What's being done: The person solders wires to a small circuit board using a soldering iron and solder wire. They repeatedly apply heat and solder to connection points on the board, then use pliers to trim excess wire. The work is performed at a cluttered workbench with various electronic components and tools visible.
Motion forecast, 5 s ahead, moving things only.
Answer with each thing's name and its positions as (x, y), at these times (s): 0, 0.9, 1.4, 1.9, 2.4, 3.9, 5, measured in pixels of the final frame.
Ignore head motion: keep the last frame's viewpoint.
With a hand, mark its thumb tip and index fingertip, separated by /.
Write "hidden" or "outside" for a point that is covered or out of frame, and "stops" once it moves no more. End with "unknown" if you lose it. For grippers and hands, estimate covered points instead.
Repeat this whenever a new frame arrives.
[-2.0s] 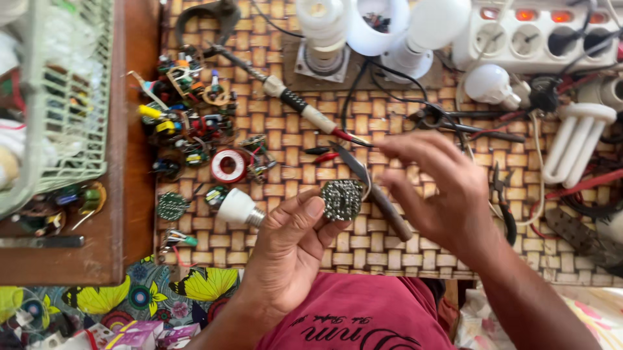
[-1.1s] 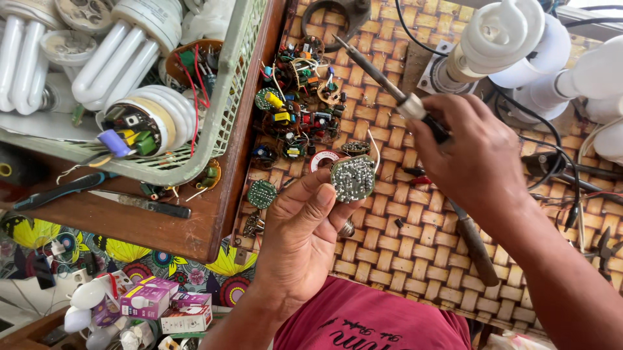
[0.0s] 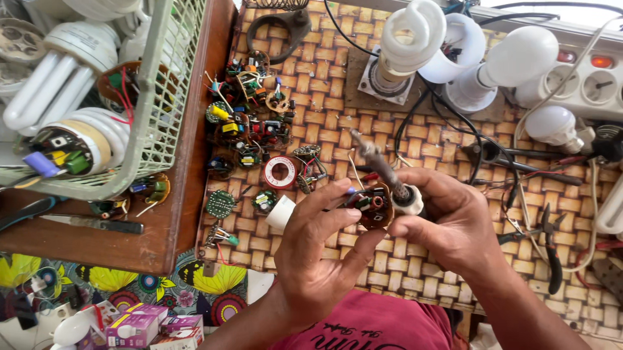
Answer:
soldering iron with white collar: (404, 197) (417, 181) (408, 181) (412, 176) (407, 179) (414, 200) (425, 197)
round circuit board with wires and blue capacitor: (374, 207) (384, 196) (375, 192) (379, 194) (386, 187) (400, 221) (396, 218)
left hand: (379, 233)/(353, 216) (362, 239)/(357, 204) (379, 241)/(382, 225) (379, 238)/(392, 219) (381, 200)/(393, 190) (374, 226)/(379, 216) (375, 229)/(376, 220)
right hand: (392, 231)/(392, 184) (411, 206)/(394, 181) (397, 202)/(389, 186) (399, 195)/(391, 181) (392, 198)/(385, 184) (417, 237)/(384, 195) (412, 246)/(396, 199)

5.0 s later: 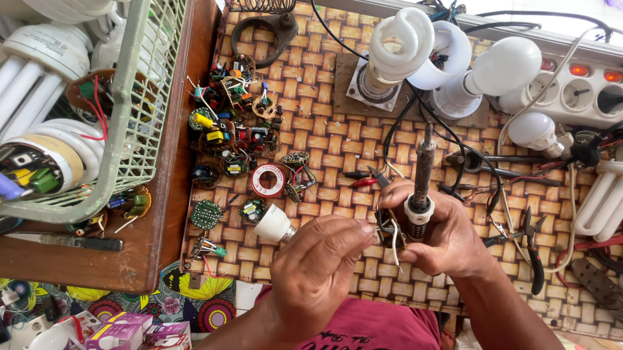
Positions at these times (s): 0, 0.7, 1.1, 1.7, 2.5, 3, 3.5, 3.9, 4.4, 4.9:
soldering iron with white collar: (419, 208) (414, 205) (410, 202) (410, 205) (409, 208) (400, 206) (403, 210) (395, 204) (397, 198) (392, 205)
round circuit board with wires and blue capacitor: (388, 227) (387, 225) (387, 220) (385, 220) (378, 218) (376, 214) (378, 217) (377, 212) (373, 214) (370, 213)
left hand: (368, 241)/(369, 231) (372, 240)/(364, 235) (368, 240)/(359, 222) (371, 243)/(366, 239) (370, 241)/(364, 228) (364, 226)/(364, 219) (362, 221)/(362, 215) (365, 227)/(364, 220) (362, 229)/(364, 225) (355, 219)/(358, 219)
right hand: (404, 256)/(388, 207) (412, 249)/(387, 193) (404, 242)/(385, 195) (402, 244)/(387, 199) (391, 243)/(386, 204) (379, 244)/(376, 196) (380, 243)/(384, 198) (383, 239)/(380, 197) (387, 236)/(369, 193) (374, 240)/(377, 203)

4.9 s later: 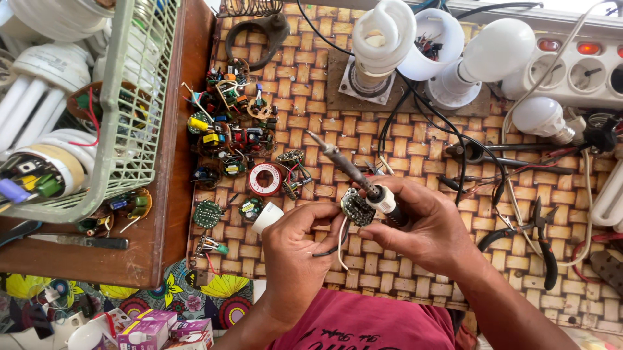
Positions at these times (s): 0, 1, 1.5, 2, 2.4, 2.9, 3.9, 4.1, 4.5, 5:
soldering iron with white collar: (381, 198) (385, 203) (381, 211) (420, 220) (408, 233) (400, 234) (407, 237) (407, 241) (408, 250) (407, 242)
round circuit board with wires and blue capacitor: (357, 207) (359, 210) (354, 217) (324, 207) (311, 211) (304, 210) (311, 220) (307, 227) (305, 234) (308, 224)
left hand: (342, 213)/(344, 213) (350, 224)/(344, 199) (345, 219)/(341, 202) (312, 212)/(306, 195) (293, 215)/(291, 202) (287, 211)/(286, 200) (300, 226)/(293, 207) (296, 226)/(294, 212) (293, 229)/(296, 212) (293, 221)/(296, 210)
right hand: (363, 234)/(366, 197) (361, 236)/(370, 195) (355, 247)/(371, 203) (419, 234)/(418, 202) (406, 241)/(406, 219) (397, 243)/(396, 221) (403, 254)/(403, 226) (403, 258)/(404, 229) (403, 265)/(412, 237) (409, 264)/(406, 231)

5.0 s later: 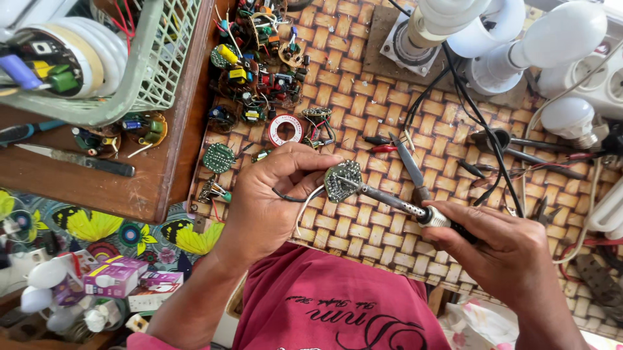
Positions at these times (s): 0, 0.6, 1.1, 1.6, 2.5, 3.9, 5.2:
soldering iron with white collar: (432, 217) (426, 222) (427, 226) (414, 230) (418, 227) (420, 225) (424, 226)
round circuit board with wires and blue capacitor: (343, 181) (338, 175) (341, 177) (335, 171) (334, 167) (339, 164) (340, 165)
left hand: (326, 176)/(334, 164) (322, 180)/(326, 156) (324, 180)/(328, 158) (313, 179)/(313, 160) (316, 176)/(315, 154) (319, 169)/(322, 148) (318, 170)/(327, 153)
right hand: (430, 238)/(433, 206) (417, 236)/(429, 206) (425, 245)/(427, 212) (407, 248)/(415, 215) (408, 237)/(423, 210) (410, 235)/(425, 209) (414, 238)/(431, 210)

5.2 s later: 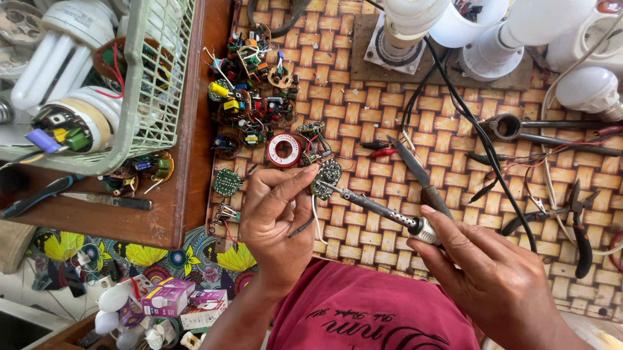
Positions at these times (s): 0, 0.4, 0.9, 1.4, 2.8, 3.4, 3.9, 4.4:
soldering iron with white collar: (422, 229) (445, 230) (431, 186) (434, 182) (474, 220) (467, 221) (472, 225) (473, 226)
round circuit board with wires and blue capacitor: (325, 179) (334, 180) (395, 201) (411, 205) (357, 188) (355, 192) (357, 197) (352, 209)
left hand: (307, 186)/(309, 170) (317, 181)/(321, 166) (383, 210)/(382, 181) (396, 227)/(392, 203) (344, 193)/(340, 170) (337, 190)/(337, 171) (341, 192)/(345, 173) (341, 197)/(352, 184)
right hand: (416, 242)/(426, 213) (436, 243)/(444, 210) (410, 205)/(420, 199) (421, 207)/(421, 201) (462, 228)/(473, 203) (457, 229)/(467, 206) (458, 230)/(465, 208) (462, 234)/(467, 207)

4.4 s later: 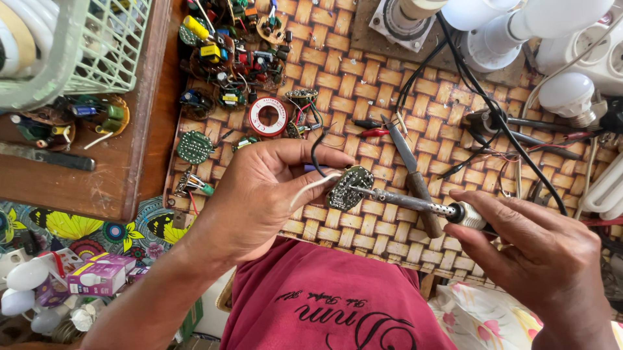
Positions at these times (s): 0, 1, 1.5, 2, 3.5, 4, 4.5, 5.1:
soldering iron with white collar: (465, 215) (454, 217) (455, 215) (453, 213) (451, 213) stops
round circuit board with wires and blue capacitor: (349, 188) (340, 196) (341, 196) (340, 195) (343, 194) (343, 194) (342, 201) (339, 204)
left hand: (339, 173)/(351, 160) (337, 182)/(351, 170) (332, 181)/(351, 171) (327, 179)/(352, 171) (335, 183)/(356, 172) (333, 178)/(357, 168) (335, 184)/(356, 179) (335, 185)/(356, 186)
right hand: (451, 222)/(463, 195) (440, 227)/(448, 197) (442, 226)/(450, 197) (441, 223)/(449, 198) (439, 227)/(447, 200) (438, 224)/(448, 196) (438, 232)/(447, 204) (440, 236)/(450, 206)

